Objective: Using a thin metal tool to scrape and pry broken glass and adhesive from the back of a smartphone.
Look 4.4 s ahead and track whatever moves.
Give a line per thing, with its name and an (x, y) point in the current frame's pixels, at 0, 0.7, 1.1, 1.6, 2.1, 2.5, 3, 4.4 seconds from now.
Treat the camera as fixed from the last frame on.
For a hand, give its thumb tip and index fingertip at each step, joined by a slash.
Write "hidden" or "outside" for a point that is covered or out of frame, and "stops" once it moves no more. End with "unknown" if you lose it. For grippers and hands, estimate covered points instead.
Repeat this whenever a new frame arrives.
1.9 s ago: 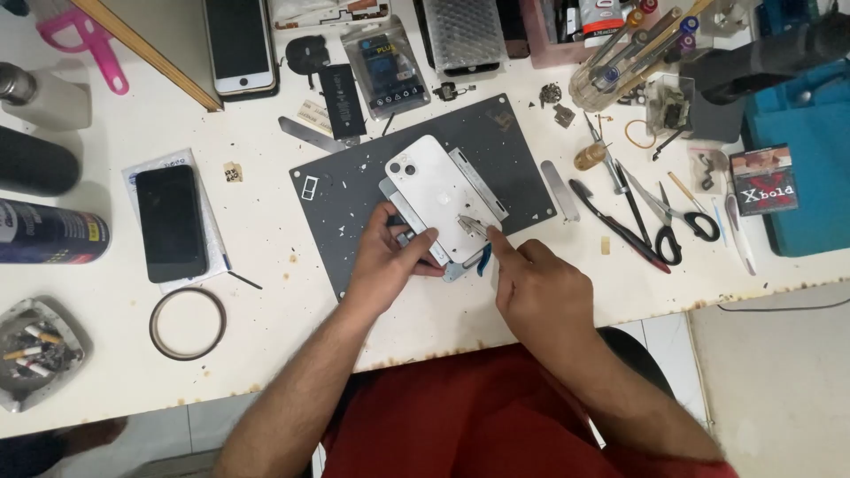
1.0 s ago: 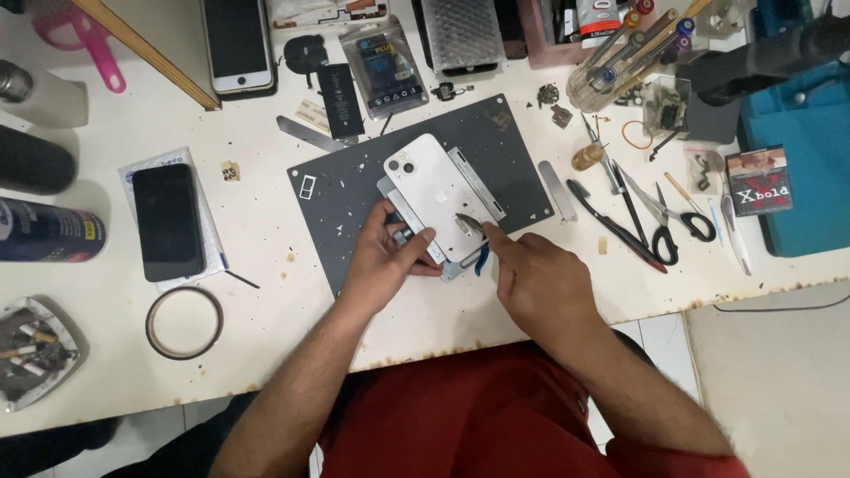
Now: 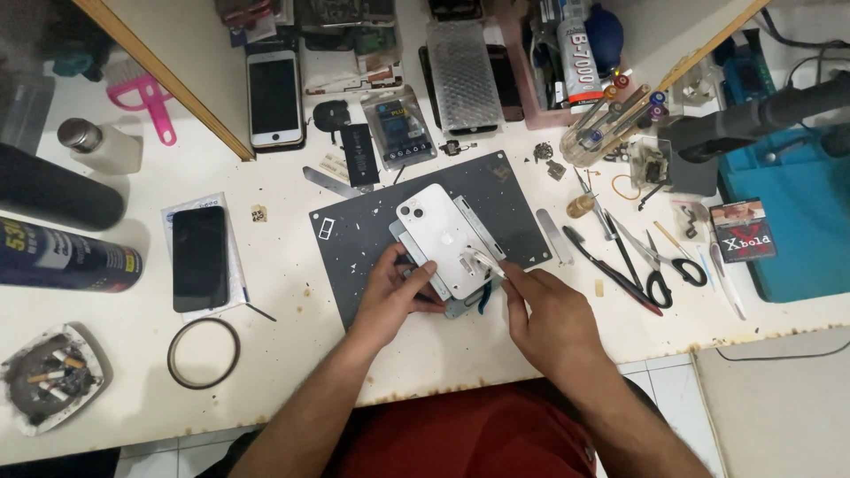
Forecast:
thin metal scraping tool: (490, 266) (477, 263) (477, 260) (480, 260) (475, 262) (475, 261) (476, 259) (495, 236)
right hand: (508, 284)/(504, 269) (503, 283)/(496, 272) (507, 286)/(495, 271) (512, 288)/(498, 271) (502, 293)/(490, 274) (505, 289)/(492, 272) (509, 287)/(493, 271) (505, 253)/(505, 241)

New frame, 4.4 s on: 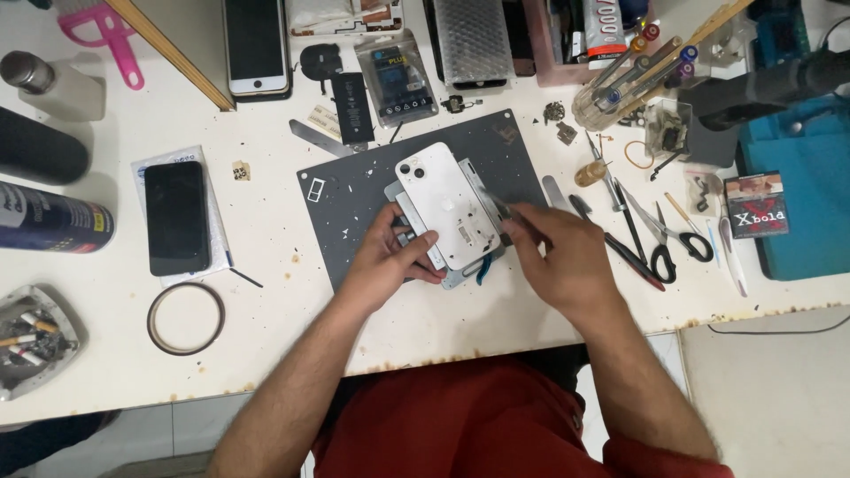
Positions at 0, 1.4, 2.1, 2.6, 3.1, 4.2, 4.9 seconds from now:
thin metal scraping tool: (499, 204) (464, 228) (464, 229) (462, 228) (464, 226) (463, 218) (461, 227)
left hand: (433, 232)/(422, 215) (405, 225)/(404, 186) stops
right hand: (509, 223)/(510, 210) (497, 248)/(486, 236) (503, 250)/(492, 243) (501, 246)/(488, 239) (506, 245)/(492, 240) (501, 234)/(483, 220) (498, 252)/(482, 237)

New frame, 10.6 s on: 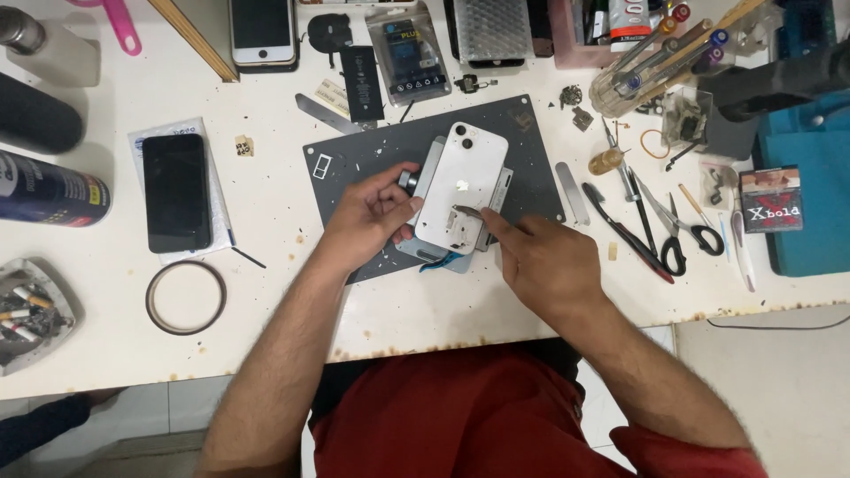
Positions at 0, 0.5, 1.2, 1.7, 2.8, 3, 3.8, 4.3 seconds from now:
right hand: (509, 233)/(495, 220) (509, 228)/(495, 216) (504, 231)/(492, 219) (505, 223)/(489, 214) (508, 225)/(490, 219) (505, 224)/(490, 214) (504, 221)/(486, 213) (507, 214)/(491, 207)

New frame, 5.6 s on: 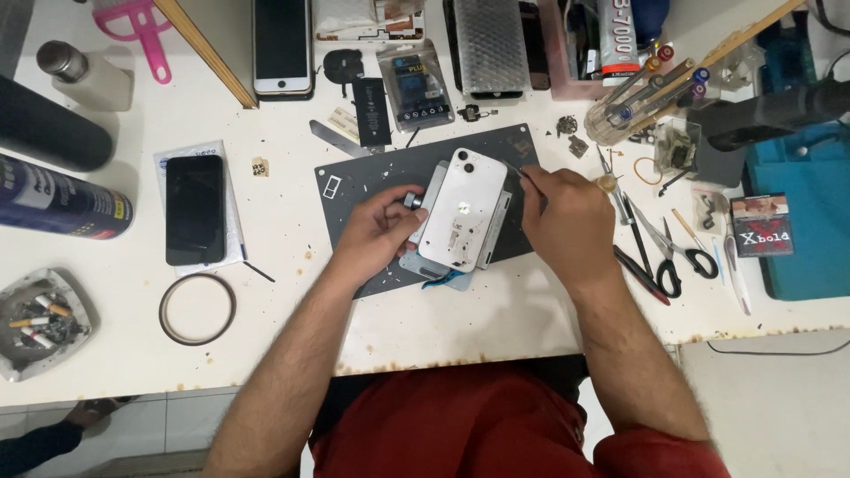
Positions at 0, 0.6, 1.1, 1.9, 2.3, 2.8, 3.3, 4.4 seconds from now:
thin metal scraping tool: (518, 173) (480, 232) stops
right hand: (529, 178)/(530, 170) (506, 252)/(501, 238) (503, 255)/(495, 242) stops

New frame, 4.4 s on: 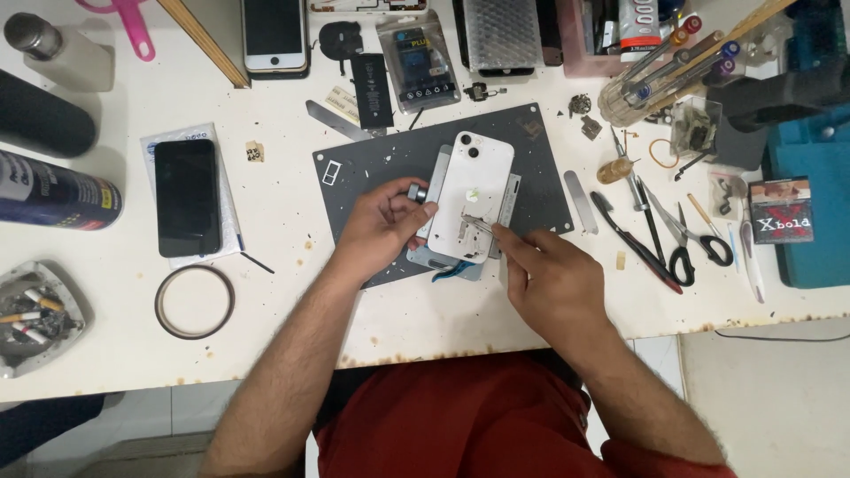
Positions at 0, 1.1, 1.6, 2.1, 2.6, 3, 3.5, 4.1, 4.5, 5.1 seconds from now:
thin metal scraping tool: (485, 224) (489, 215) (484, 215) (490, 212) (533, 192) (552, 200) (532, 217) (469, 216) stops
left hand: (430, 210)/(426, 190) (429, 207)/(426, 182) (431, 210)/(429, 178) (432, 209)/(428, 180) (430, 213)/(430, 185) (429, 189)/(439, 160) (406, 174)/(403, 166) (465, 240)/(490, 249) (468, 237)/(484, 239) (455, 287)/(464, 284)
right hand: (514, 248)/(500, 235) (514, 232)/(508, 218) (514, 241)/(505, 228) (511, 221)/(507, 210) (511, 196)/(519, 194) (503, 224)/(506, 222) (514, 255)/(530, 241) (500, 255)/(486, 232) (499, 251)/(485, 231) (498, 240)/(489, 222)

